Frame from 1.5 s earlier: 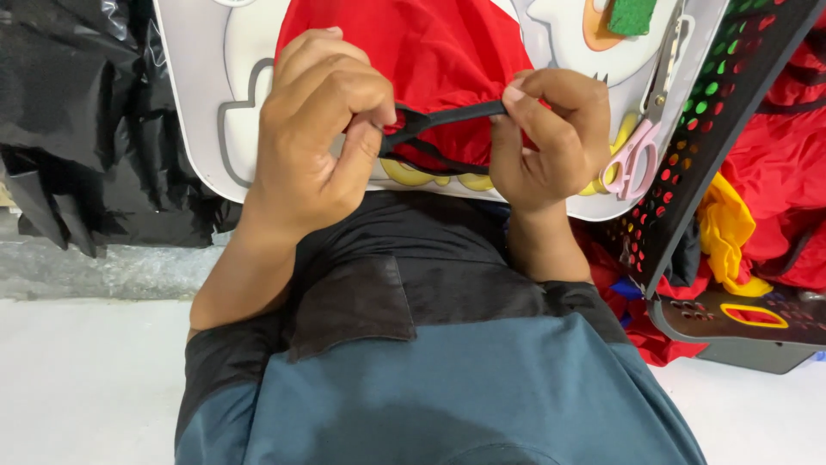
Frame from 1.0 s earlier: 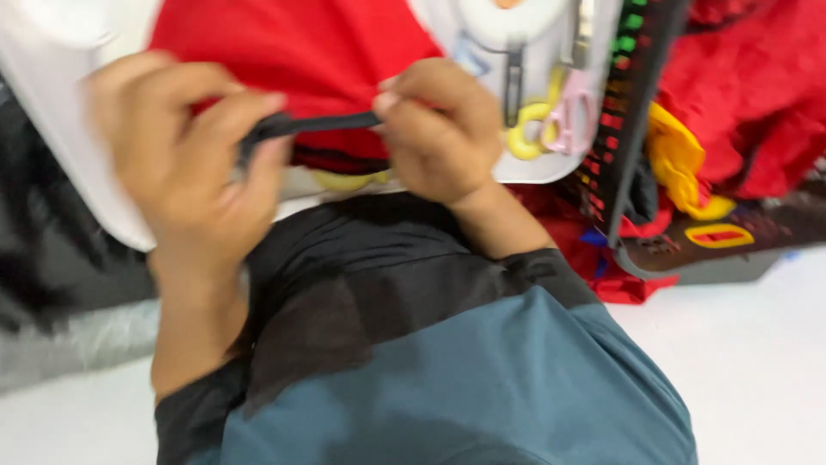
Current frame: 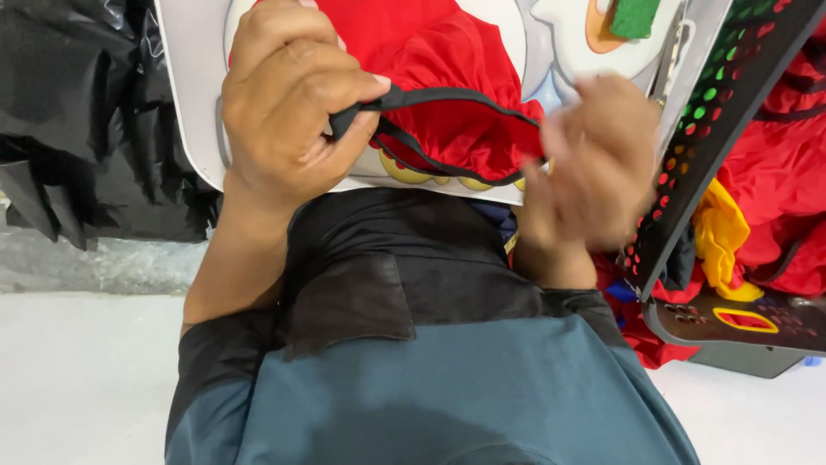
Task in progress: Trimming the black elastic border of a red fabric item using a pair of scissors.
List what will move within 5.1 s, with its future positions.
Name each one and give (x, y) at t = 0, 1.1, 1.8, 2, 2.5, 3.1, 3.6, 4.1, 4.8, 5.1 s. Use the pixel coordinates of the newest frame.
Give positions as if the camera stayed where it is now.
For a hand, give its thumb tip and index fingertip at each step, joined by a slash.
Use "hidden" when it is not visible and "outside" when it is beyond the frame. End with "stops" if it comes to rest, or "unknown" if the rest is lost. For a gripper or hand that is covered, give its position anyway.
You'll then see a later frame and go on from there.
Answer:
red fabric item with black elastic border: (419, 78) (433, 74) (424, 53) (429, 52) (434, 55) (443, 61) (457, 85) (429, 54) outside (399, 3)
small black thread snips: hidden (589, 105) (497, 131) (493, 124) (501, 125) (566, 61) (667, 90) (627, 95) (597, 107) (597, 107)
pink-handled scissors: (669, 71) (669, 71) (669, 71) (669, 71) (669, 71) (669, 71) (669, 71) (669, 71) (658, 113) (670, 120)
left hand: (365, 72)/(375, 82) (390, 53)/(385, 85) (422, 75)/(418, 108) (425, 82)/(422, 114) (429, 82)/(422, 115) (450, 118)/(435, 103) (344, 101)/(316, 75) (351, 24)/outside outside outside
right hand: (530, 163)/(543, 141) (577, 129)/(598, 114) (486, 150)/(509, 121) (481, 145)/(504, 116) (489, 143)/(503, 115) (485, 84)/(518, 72) (588, 124)/(601, 87) (612, 124)/(635, 102) (616, 174)/(639, 170) (632, 185)/(651, 191)

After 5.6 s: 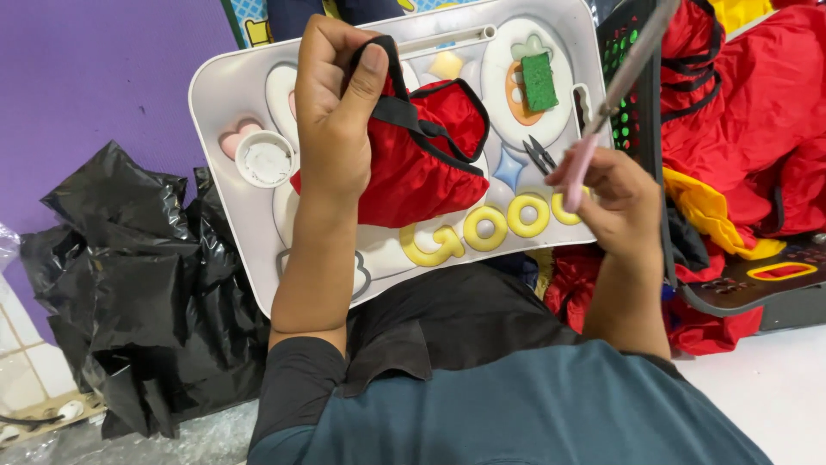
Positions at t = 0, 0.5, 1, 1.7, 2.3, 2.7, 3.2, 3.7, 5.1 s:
red fabric item with black elastic border: (416, 158) (422, 157) (433, 150) (435, 144) (437, 146) (437, 145) (430, 150) stops
pink-handled scissors: (598, 123) (503, 121) (470, 134) (480, 132) (473, 139) (481, 137) (483, 139) (475, 143) (485, 143)
left hand: (375, 47)/(373, 53) (389, 71)/(363, 76) (383, 68)/(361, 82) (394, 72)/(363, 82) (397, 80)/(370, 83) (401, 85)/(374, 88) (402, 91)/(376, 90) (398, 88)/(369, 90) (383, 71)/(364, 65)
right hand: (561, 195)/(567, 157) (478, 193)/(498, 173) (483, 190)/(501, 179) (513, 180)/(507, 184) (486, 193)/(504, 176) (470, 187)/(506, 177) (473, 195)/(509, 185) (466, 197)/(504, 181) (503, 196)/(511, 181)

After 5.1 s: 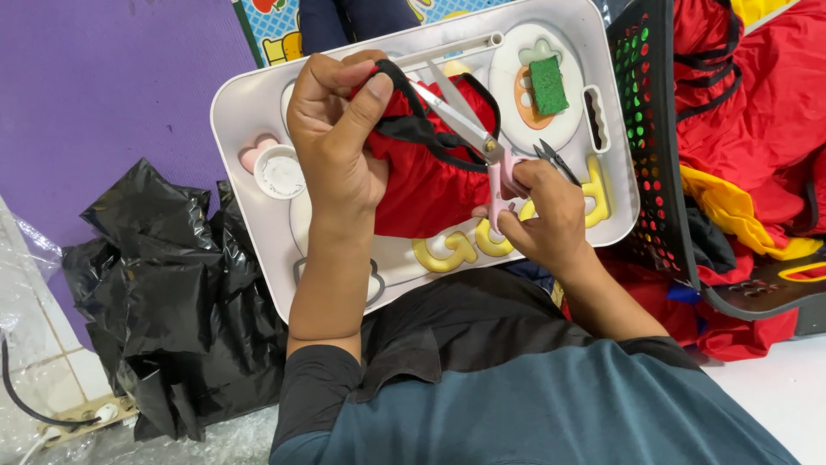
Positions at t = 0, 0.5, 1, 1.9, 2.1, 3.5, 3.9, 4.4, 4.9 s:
red fabric item with black elastic border: (429, 161) (430, 160) (430, 160) (423, 170) (421, 171) (440, 170) (448, 162) (418, 190) (388, 205)
pink-handled scissors: (492, 149) (487, 145) (499, 137) (510, 142) (510, 144) (524, 139) (614, 135) (606, 148) (604, 143)
left hand: (385, 84)/(367, 79) (391, 92)/(367, 90) (395, 98)/(372, 90) (410, 104)/(392, 97) (403, 109)/(387, 103) (397, 109)/(375, 96) (372, 133)/(377, 145) (387, 160)/(434, 126) (404, 158)/(418, 124)
right hand: (511, 200)/(519, 185) (479, 191)/(515, 183) (489, 187)/(520, 184) (533, 183)/(546, 174) (532, 182)/(552, 178) (519, 194)/(533, 182) (608, 182)/(625, 187) (620, 184)/(637, 202) (635, 197)/(636, 198)

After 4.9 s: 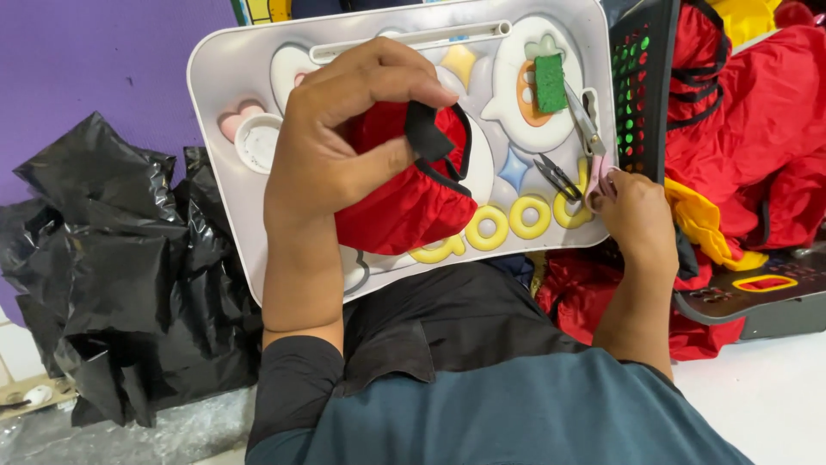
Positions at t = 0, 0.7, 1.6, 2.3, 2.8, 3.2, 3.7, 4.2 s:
red fabric item with black elastic border: (403, 187) (441, 184) (459, 180) (450, 164) (484, 103) (454, 122) (452, 130) (477, 144)
left hand: (422, 138)/(447, 102) (467, 159)/(461, 123) (446, 129)/(463, 120) (380, 111)/(426, 92) (463, 107)/(492, 101) (457, 107)/(464, 116) (442, 108)/(445, 124) (473, 130)/(461, 125)
right hand: (617, 201)/(618, 201) (491, 149)/(492, 126) (515, 107)/(496, 107) (516, 115)/(526, 103) (490, 130)/(493, 123) (485, 135)/(465, 125) (484, 127)/(504, 102) (488, 127)/(501, 111)

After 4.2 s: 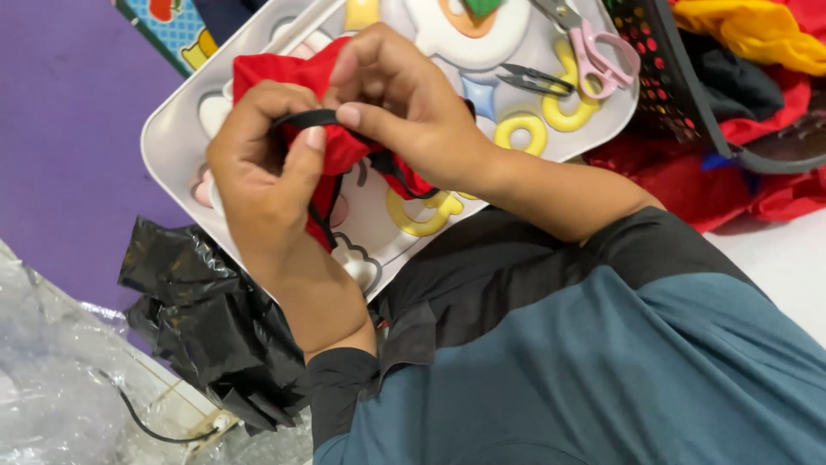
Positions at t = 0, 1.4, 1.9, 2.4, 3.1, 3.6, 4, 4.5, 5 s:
red fabric item with black elastic border: (338, 136) (298, 172) (284, 185) (284, 182) (291, 188) (294, 182) (290, 183) (291, 188) (286, 180)
pink-handled scissors: (569, 19) (570, 17) outside (486, 52) (429, 94) (437, 83) (443, 98) (440, 104) (481, 69)
left hand: (316, 128)/(314, 123) (250, 148)/(237, 134) (221, 149)/(223, 126) (232, 147)/(238, 120) (258, 148)/(248, 127) (265, 143)/(254, 116) (250, 145)/(246, 120) (271, 150)/(259, 133) (298, 143)/(280, 123)
right hand: (338, 111)/(346, 85) (599, 75)/(617, 51) (614, 66)/(639, 55) (484, 161)/(483, 85) (449, 153)/(468, 111) (449, 123)/(484, 105) (455, 170)/(478, 119) (453, 157)/(481, 130) (490, 119)/(526, 94)

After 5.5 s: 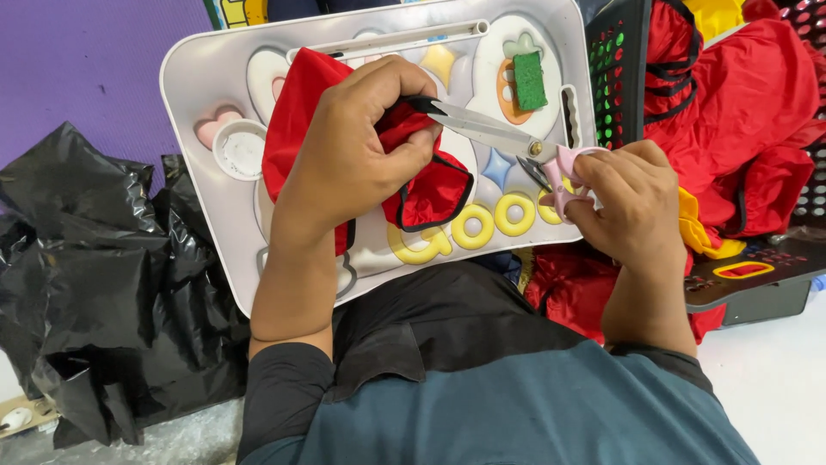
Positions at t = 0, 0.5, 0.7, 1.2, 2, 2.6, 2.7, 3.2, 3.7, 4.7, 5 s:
red fabric item with black elastic border: (394, 152) (396, 150) (398, 149) (400, 149) (415, 156) (431, 155) (438, 152) (466, 142) (448, 137) (446, 122) (435, 124)
pink-handled scissors: (539, 150) (542, 145) (561, 143) (529, 142) (503, 162) (497, 163) (496, 160) (612, 146) (581, 136) (605, 128) (605, 128)
left hand: (427, 127)/(434, 109) (423, 129)/(426, 110) (423, 131)/(423, 113) (428, 127)/(428, 101) (425, 123)/(422, 100) (429, 117)/(423, 97) (429, 116)/(420, 97) (444, 132)/(422, 121) (426, 111)/(419, 114) (440, 130)/(433, 169) (433, 125)/(421, 174)
right hand: (567, 176)/(582, 179) (568, 162)/(591, 179) (563, 167)/(601, 173) (548, 170)/(569, 177) (488, 214)/(531, 197) (518, 196)/(526, 194) (512, 193)/(527, 191) (598, 184)/(616, 183) (585, 175)/(596, 170) (486, 201)/(518, 145) (486, 143)/(484, 133)

